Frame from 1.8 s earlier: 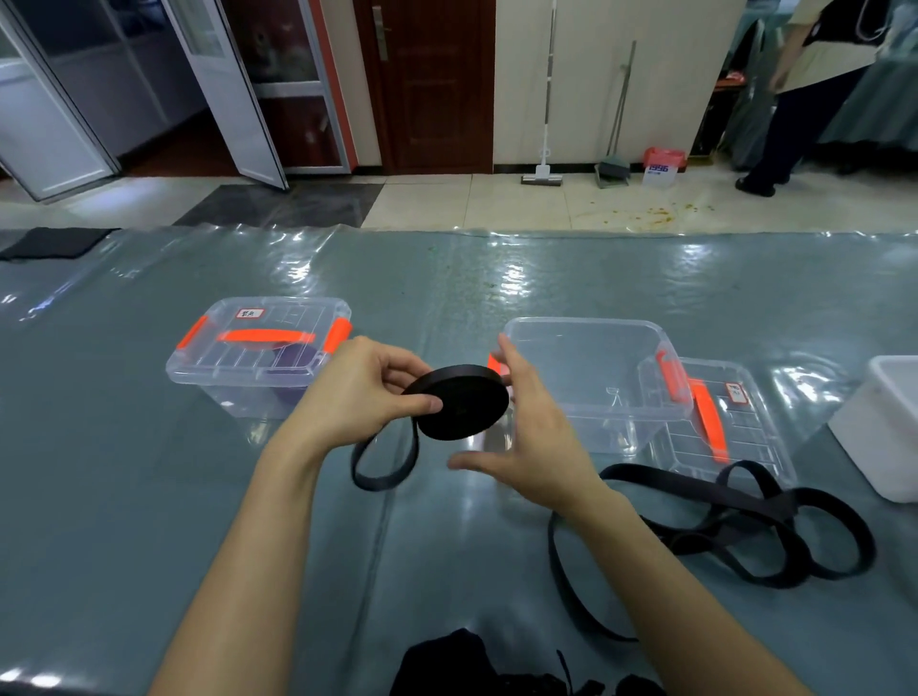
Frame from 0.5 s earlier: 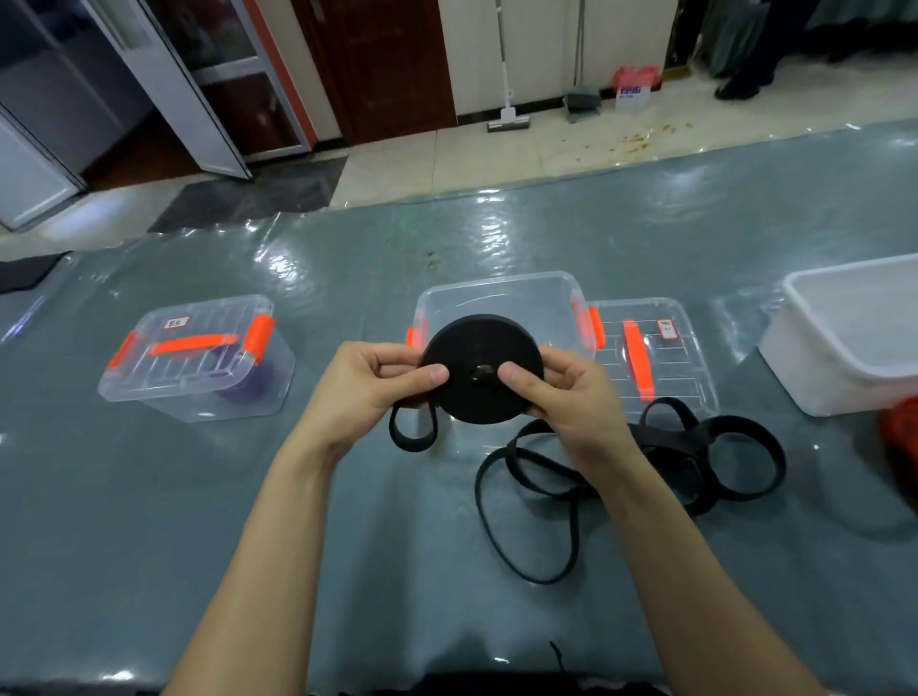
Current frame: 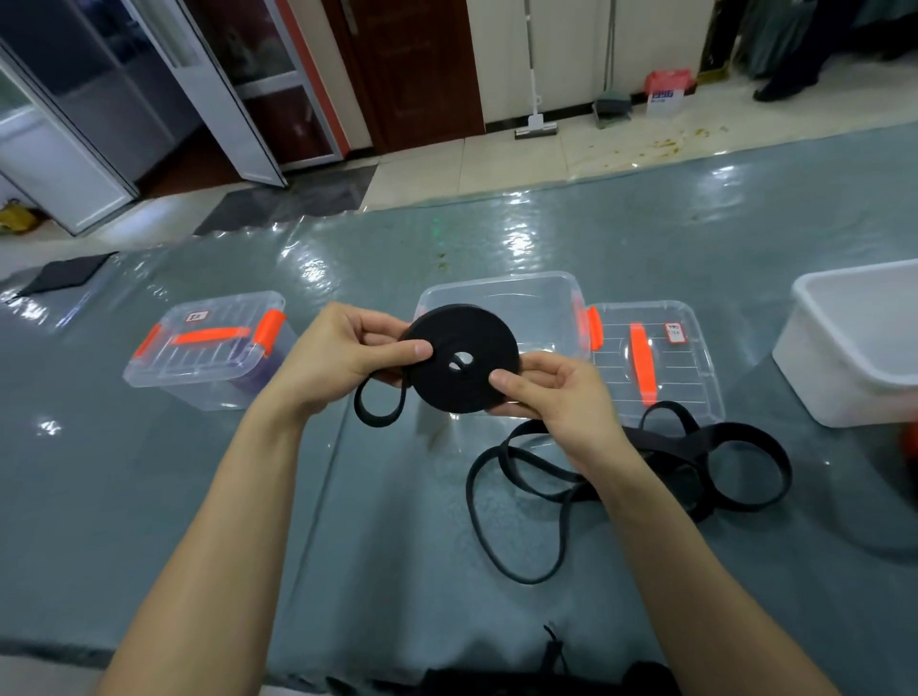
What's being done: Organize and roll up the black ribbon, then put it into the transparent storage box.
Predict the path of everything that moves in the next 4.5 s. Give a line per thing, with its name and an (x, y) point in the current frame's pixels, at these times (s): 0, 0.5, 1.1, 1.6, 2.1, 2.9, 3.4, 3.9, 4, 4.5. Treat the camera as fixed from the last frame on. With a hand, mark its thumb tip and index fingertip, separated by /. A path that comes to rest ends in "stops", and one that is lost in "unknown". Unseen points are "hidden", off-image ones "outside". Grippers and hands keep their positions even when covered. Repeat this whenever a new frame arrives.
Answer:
narrow black ribbon: (460, 359) (458, 374) (487, 339) (495, 317) (492, 316) (484, 347) (486, 339) (499, 297) (500, 308) (499, 354)
left hand: (426, 348)/(429, 342) (437, 356)/(434, 349) (452, 293)/(437, 290) (442, 299)/(447, 268) (441, 295)/(444, 265) (453, 334)/(461, 297) (447, 297)/(455, 291) (477, 292)/(473, 273) (480, 305)/(476, 288) (476, 357)/(489, 348)
right hand: (494, 374)/(493, 368) (483, 361)/(483, 342) (512, 341)/(508, 340) (526, 325)/(516, 327) (522, 320)/(511, 325) (499, 352)/(500, 339) (503, 352)/(505, 341) (492, 337)/(501, 269) (497, 357)/(504, 292) (495, 380)/(525, 343)

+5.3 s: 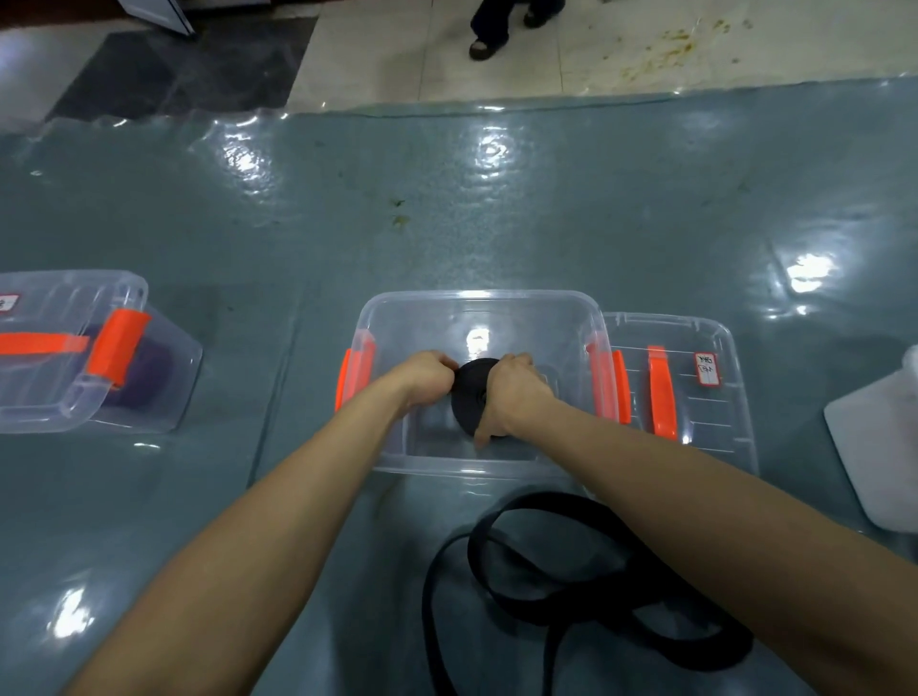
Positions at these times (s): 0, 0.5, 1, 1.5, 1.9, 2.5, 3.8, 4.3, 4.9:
narrow black ribbon: (472, 395) (472, 392) (489, 417) stops
wide black ribbon: (588, 596) (588, 596) (588, 596) (592, 591) (446, 577) (451, 590) (419, 652) outside outside
left hand: (439, 387)/(457, 389) (442, 387)/(451, 378) (510, 543)/(499, 536) (482, 637)/(489, 616) (296, 623)/(299, 575) (369, 648)/(374, 614) (206, 546)/(217, 527) unknown
right hand: (483, 430)/(506, 382) (464, 427)/(496, 399) (654, 484)/(609, 482) (612, 648)/(623, 576) (465, 666)/(482, 578) (478, 684)/(482, 635) (498, 638)/(512, 557) (579, 599)/(757, 327) unknown

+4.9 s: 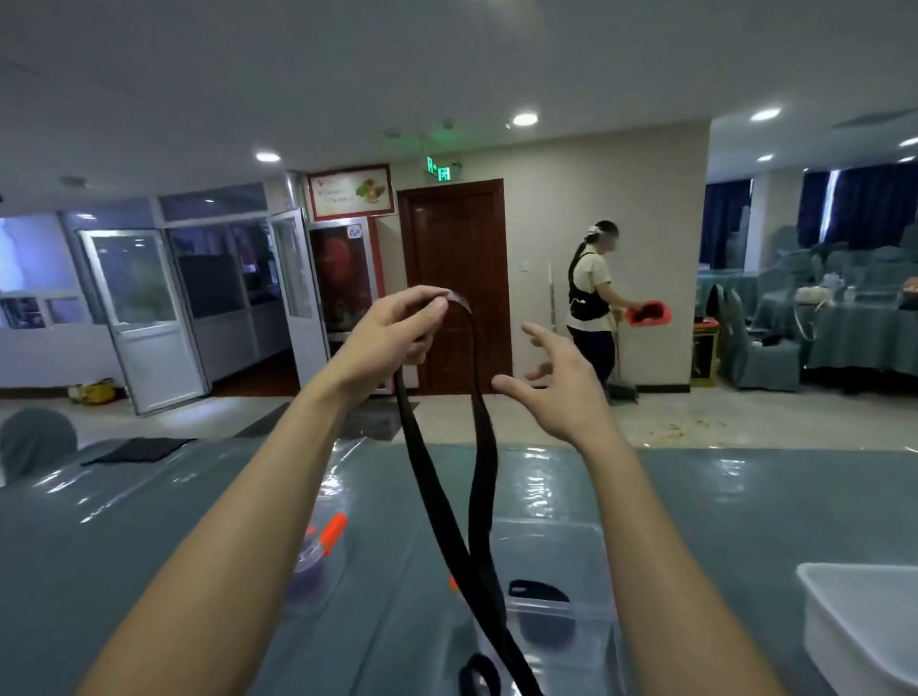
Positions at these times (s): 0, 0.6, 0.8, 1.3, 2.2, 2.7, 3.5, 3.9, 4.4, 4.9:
wide black ribbon: (466, 552) (499, 661) (520, 672) (528, 678) (538, 686) (511, 688) (525, 671) (516, 670) (513, 661) (536, 609)
left hand: (445, 304)/(460, 301) (488, 514)/(501, 495) (532, 579)/(531, 548) (546, 589)/(542, 547) (543, 584)/(542, 558) (506, 602)/(512, 580) (526, 599)/(529, 567) (531, 600)/(532, 562) (536, 574)/(539, 548) (553, 563)/(542, 549)
right hand: (494, 378)/(523, 321) (544, 522)/(541, 510) (549, 502)/(550, 523) (559, 529)/(566, 536) (563, 553)/(565, 548) (540, 593)/(540, 589) (542, 588)/(555, 567) (540, 596)/(546, 573) (544, 581)/(547, 553) (618, 435)/(628, 417)

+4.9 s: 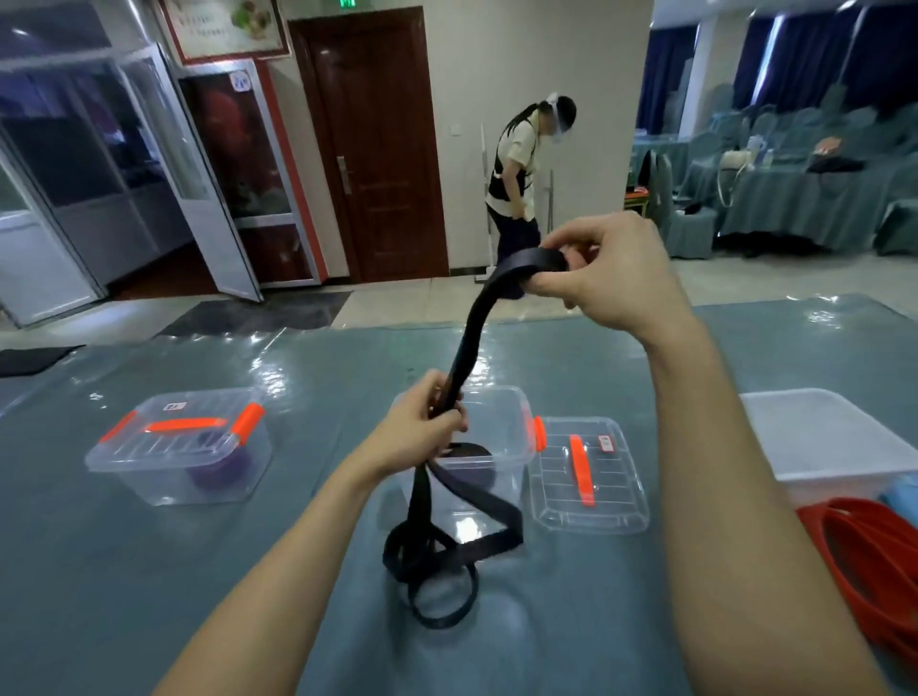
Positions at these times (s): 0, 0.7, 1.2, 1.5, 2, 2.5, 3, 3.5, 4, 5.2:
wide black ribbon: (435, 466) (401, 511) (422, 531) (401, 534) (387, 529) (399, 513) (401, 507) (393, 531) (404, 514) (433, 500)
left hand: (462, 422)/(453, 410) (408, 455)/(403, 474) (462, 478)/(459, 447) (446, 474)/(452, 453) (429, 465)/(442, 445) (441, 455)/(443, 426) (439, 435)/(439, 402) (426, 464)/(448, 443) (439, 465)/(443, 421) (457, 430)/(452, 399)
right hand: (524, 283)/(535, 261) (475, 472)/(490, 463) (478, 460)/(481, 440) (471, 480)/(471, 457) (444, 484)/(461, 465) (453, 446)/(462, 421) (456, 429)/(452, 408) (440, 480)/(449, 423) (454, 457)/(461, 428) (468, 430)/(469, 407)

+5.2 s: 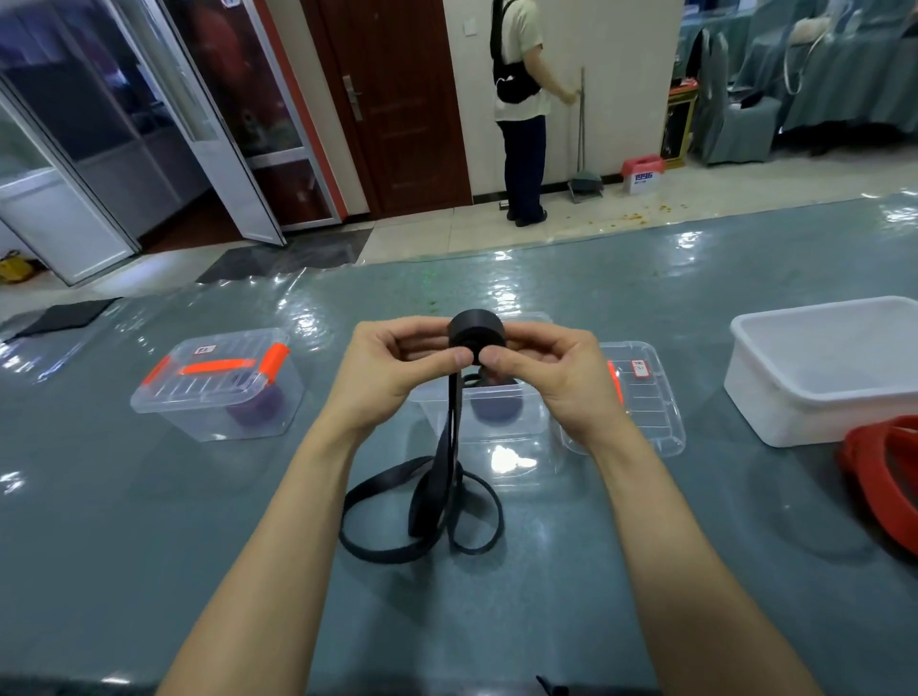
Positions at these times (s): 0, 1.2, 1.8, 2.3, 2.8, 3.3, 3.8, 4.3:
wide black ribbon: (449, 431) (431, 436) (437, 433) (431, 417) (458, 361) (451, 387) (451, 365) (470, 334)
left hand: (470, 357)/(465, 325) (450, 380)/(452, 357) (451, 371)/(457, 343) (452, 371)/(454, 340) (449, 389)/(454, 345) (442, 398)/(447, 374) (439, 383)/(440, 352) (450, 360)/(452, 312)
right hand: (484, 357)/(484, 333) (489, 379)/(494, 326) (474, 382)/(475, 349) (465, 378)/(474, 337) (479, 359)/(485, 335) (461, 411)/(464, 370) (457, 393)/(463, 352) (479, 349)/(483, 320)

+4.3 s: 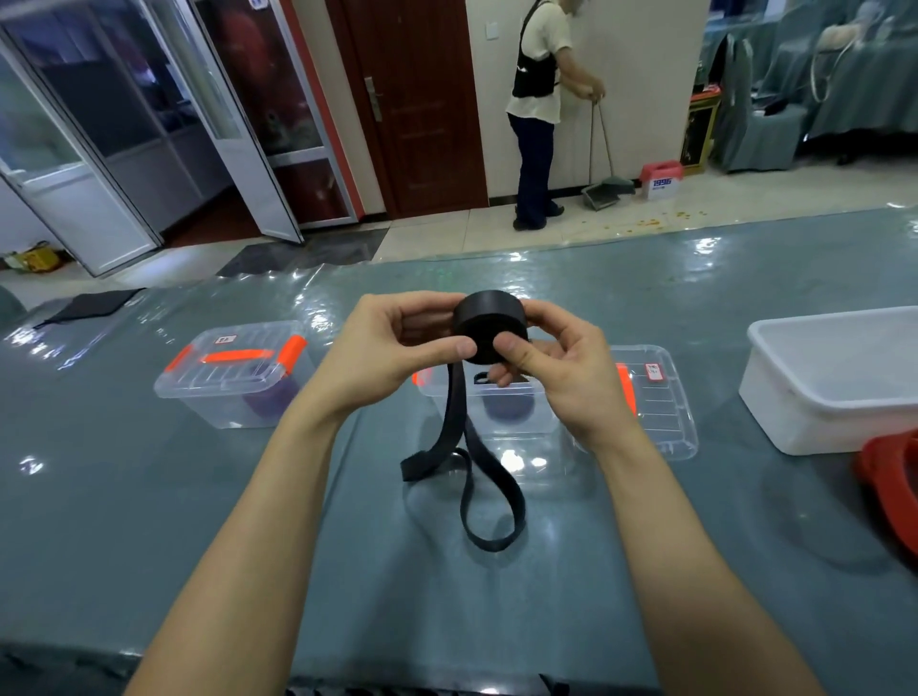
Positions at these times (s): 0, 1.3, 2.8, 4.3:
wide black ribbon: (488, 327) (407, 342) (381, 337) (404, 351)
left hand: (468, 351)/(471, 305) (395, 368)/(385, 329) (364, 354)/(361, 316) (386, 366)/(387, 335)
right hand: (496, 342)/(500, 314) (408, 357)/(427, 336) (396, 344)/(410, 324) (408, 367)/(418, 341)

